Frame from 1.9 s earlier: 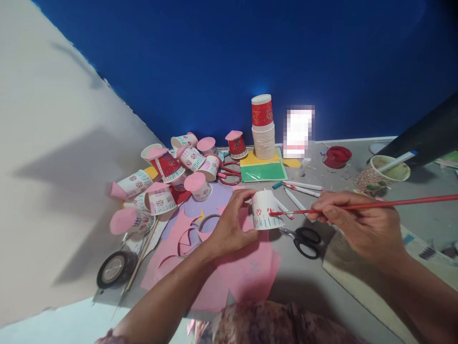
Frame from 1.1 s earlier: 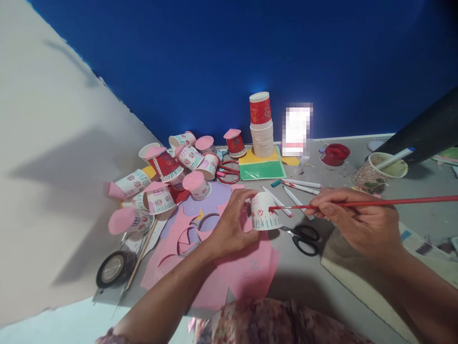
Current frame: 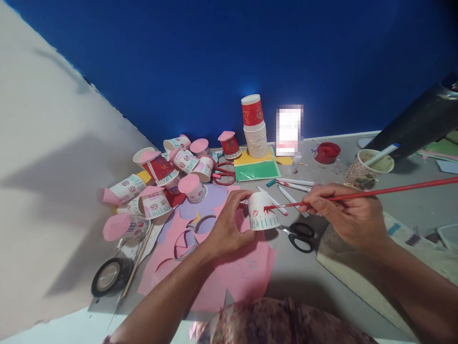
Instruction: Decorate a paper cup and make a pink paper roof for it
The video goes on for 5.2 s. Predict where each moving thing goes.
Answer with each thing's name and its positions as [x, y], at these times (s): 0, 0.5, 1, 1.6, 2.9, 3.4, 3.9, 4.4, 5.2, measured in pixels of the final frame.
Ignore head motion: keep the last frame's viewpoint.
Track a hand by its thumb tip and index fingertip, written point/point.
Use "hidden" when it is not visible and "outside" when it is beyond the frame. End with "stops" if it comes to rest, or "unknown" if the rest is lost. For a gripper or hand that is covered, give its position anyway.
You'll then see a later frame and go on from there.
white paper cup with flower drawings: [263, 211] [261, 209] [260, 208] [259, 206] [252, 205] [253, 208] stops
long red paintbrush: [361, 195] [363, 193] [360, 193] [369, 189] [338, 206] [334, 214] [339, 211] [338, 215] [344, 206]
left hand: [255, 230]/[257, 196] [256, 229]/[255, 195] [258, 228]/[253, 193] [258, 227]/[252, 191] [255, 221]/[249, 190] [260, 223]/[253, 193] stops
right hand: [310, 198]/[306, 207] [314, 194]/[310, 199] [312, 196]/[307, 201] [324, 186]/[313, 193] [305, 206]/[300, 209] [297, 214]/[292, 218] [299, 211]/[296, 216] [296, 215]/[291, 219] [302, 208]/[299, 213]

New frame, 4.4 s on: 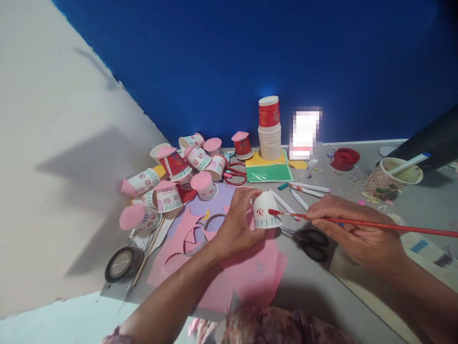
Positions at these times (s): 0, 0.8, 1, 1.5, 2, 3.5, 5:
long red paintbrush: [362, 223] [370, 215] [371, 216] [368, 220] [369, 221] [376, 220] [382, 220]
right hand: [314, 220]/[308, 223] [320, 213]/[317, 218] [319, 214]/[317, 219] [318, 218]/[314, 221] [316, 219]/[312, 222] [321, 217]/[317, 222] [322, 216]/[319, 222]

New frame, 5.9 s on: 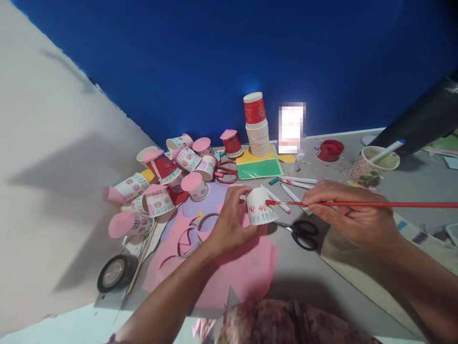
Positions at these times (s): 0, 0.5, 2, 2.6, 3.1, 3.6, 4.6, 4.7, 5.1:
long red paintbrush: [361, 204] [359, 207] [370, 193] [362, 192] [365, 192] [367, 194] [372, 193] stops
right hand: [307, 205]/[304, 210] [304, 208]/[300, 213] [313, 195]/[311, 197] [306, 198]/[304, 201] [309, 197]/[307, 200] [307, 197]/[305, 202] [309, 196]/[308, 202] stops

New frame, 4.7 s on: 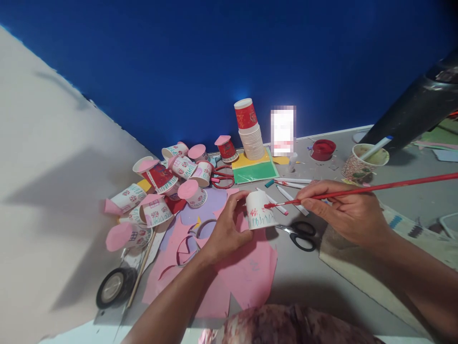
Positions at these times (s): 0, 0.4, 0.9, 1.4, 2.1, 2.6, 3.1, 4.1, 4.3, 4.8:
long red paintbrush: [360, 191] [360, 191] [360, 193] [362, 193] [364, 189] [366, 188] [367, 188] [370, 187] stops
left hand: [255, 231]/[251, 196] [257, 230]/[252, 195] [254, 232]/[254, 197] [254, 233]/[253, 197] [255, 232]/[254, 196] [255, 233]/[254, 196] [257, 233]/[255, 196] [264, 232]/[252, 195] stops

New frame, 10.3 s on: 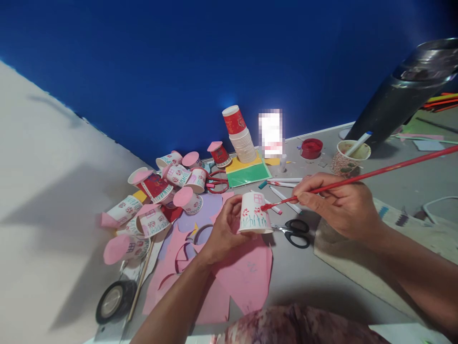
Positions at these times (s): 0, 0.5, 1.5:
white paper cup with flower drawings: [254, 213] [245, 211] [259, 217]
long red paintbrush: [357, 178] [352, 204] [290, 229]
left hand: [262, 239]/[248, 199] [253, 240]/[239, 194] [257, 235]/[249, 196]
right hand: [297, 193]/[298, 200] [293, 188]/[285, 184] [268, 233]/[257, 196]

